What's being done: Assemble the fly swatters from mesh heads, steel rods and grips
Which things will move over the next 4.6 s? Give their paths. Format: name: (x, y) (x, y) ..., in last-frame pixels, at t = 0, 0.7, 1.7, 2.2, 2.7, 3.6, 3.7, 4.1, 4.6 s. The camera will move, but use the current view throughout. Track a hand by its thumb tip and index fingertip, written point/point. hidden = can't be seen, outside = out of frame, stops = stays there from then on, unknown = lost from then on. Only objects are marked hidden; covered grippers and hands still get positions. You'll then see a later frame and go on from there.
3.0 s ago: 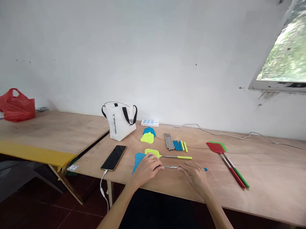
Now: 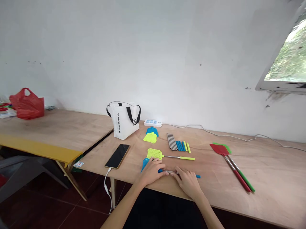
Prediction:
blue fly swatter: (170, 172) (172, 172) (183, 171) (175, 171) (170, 171) (168, 169) (168, 169) (169, 168) (168, 166)
yellow fly swatter: (170, 156) (170, 156) (170, 156) (170, 156) (170, 156) (171, 160) (171, 160) (174, 158) (175, 153)
left hand: (169, 174)/(162, 173) (165, 171)/(161, 173) (169, 169)/(164, 172) (168, 171)/(164, 173) (168, 171)/(164, 173) (161, 169)/(166, 169) (161, 168)/(166, 169) (161, 168)/(166, 169) (161, 164)/(165, 164)
right hand: (172, 173)/(175, 175) (182, 172)/(183, 177) (205, 171)/(206, 175) (186, 170)/(186, 174) (174, 171)/(177, 175) (184, 165)/(184, 162) (184, 165)/(184, 166) (188, 163)/(187, 166) (189, 162)/(185, 160)

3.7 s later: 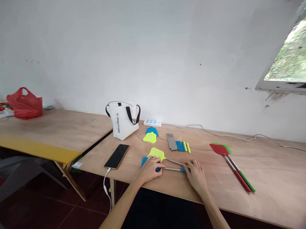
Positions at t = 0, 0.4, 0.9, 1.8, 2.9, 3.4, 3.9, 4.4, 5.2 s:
yellow fly swatter: (171, 160) (174, 158) (175, 153) (173, 154) (180, 166) (182, 166) (181, 167) (181, 166) (169, 170)
left hand: (161, 169)/(166, 169) (161, 169)/(166, 169) (161, 165)/(165, 164) (169, 167)/(172, 167) (164, 164)/(161, 167) (163, 164)/(159, 165) (163, 163)/(160, 167) (163, 163)/(162, 166) (168, 169)/(166, 171)
right hand: (184, 165)/(184, 166) (188, 163)/(187, 166) (190, 162)/(185, 160) (188, 163)/(184, 161) (207, 169)/(205, 171) (213, 171)/(211, 173) (211, 171)/(210, 173) (209, 168)/(208, 172) (173, 170)/(174, 174)

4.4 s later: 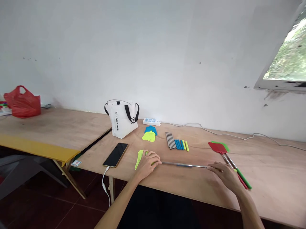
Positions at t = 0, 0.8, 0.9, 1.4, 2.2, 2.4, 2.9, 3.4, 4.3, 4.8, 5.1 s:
yellow fly swatter: (179, 164) (167, 168) (167, 168) (167, 167) (170, 154) (172, 154) (172, 149) (174, 155) (173, 165) (170, 166) (174, 166)
left hand: (162, 161)/(161, 164) (166, 167)/(164, 169) (166, 167)/(164, 169) (166, 167)/(164, 169) (148, 150)/(148, 151) (148, 148)/(147, 149) (142, 144)/(143, 138) (147, 150)/(146, 154) (170, 165)/(165, 169) (166, 165)/(163, 169) (167, 164)/(163, 168)
right hand: (206, 166)/(206, 170) (172, 168)/(173, 172) (171, 168)/(172, 172) (172, 168)/(173, 171) (201, 161)/(202, 163) (209, 162)/(208, 165) (207, 160)/(207, 163) (209, 165)/(212, 166) (181, 166)/(178, 170) (175, 167)/(175, 172) (183, 168)/(185, 174)

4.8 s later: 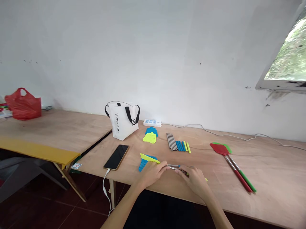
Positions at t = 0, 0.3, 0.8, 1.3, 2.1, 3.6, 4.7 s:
yellow fly swatter: (172, 168) (176, 169) (180, 162) (173, 165) (171, 165) (168, 161) (165, 162)
left hand: (168, 168)/(164, 171) (169, 166)/(165, 170) (158, 157)/(156, 164) (162, 162)/(159, 168) (168, 166)/(166, 167) (163, 163)/(163, 159) (167, 168)/(165, 173)
right hand: (177, 170)/(177, 175) (186, 170)/(187, 177) (210, 166)/(210, 169) (188, 167)/(189, 173) (180, 168)/(180, 170) (182, 167)/(179, 163) (174, 173)/(169, 173)

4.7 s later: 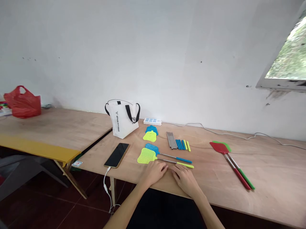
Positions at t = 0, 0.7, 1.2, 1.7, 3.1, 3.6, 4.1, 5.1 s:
right hand: (174, 171)/(169, 171) (176, 170)/(171, 170) (176, 170)/(171, 169) (177, 170)/(171, 169) (176, 170)/(171, 170) (178, 168)/(172, 167) (178, 167)/(174, 161) (178, 166)/(177, 165)

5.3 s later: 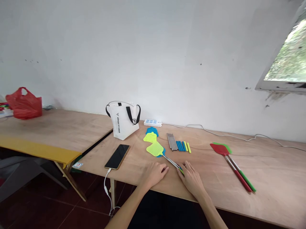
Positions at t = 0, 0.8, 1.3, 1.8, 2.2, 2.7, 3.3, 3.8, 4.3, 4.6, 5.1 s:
blue fly swatter: (171, 160) (181, 159) (228, 161) (228, 162) (228, 162) (231, 167) stops
yellow fly swatter: (169, 160) (181, 157) (228, 163) (223, 163) (225, 163) (222, 164) stops
yellow mesh heads: (150, 137) (150, 137) (150, 137) (150, 137) (150, 137) (150, 137) (150, 137) (150, 137) (152, 137) (151, 136) (156, 147)
left hand: (168, 168)/(164, 173) (168, 168)/(163, 174) (167, 168)/(164, 174) (167, 168)/(164, 174) (167, 168)/(164, 174) (167, 168)/(164, 174) (167, 168)/(163, 174) (159, 147)/(155, 139) (156, 141)/(153, 137) (155, 140)/(147, 133) (156, 152)/(157, 147)
right hand: (178, 169)/(177, 167) (191, 169)/(187, 167) (228, 169)/(225, 165) (227, 169)/(224, 164) (229, 168)/(227, 165) (228, 168)/(226, 160) (184, 168)/(189, 158) (187, 153)/(186, 147) (189, 153)/(187, 150) (189, 154)/(187, 152) (191, 154)/(187, 148)

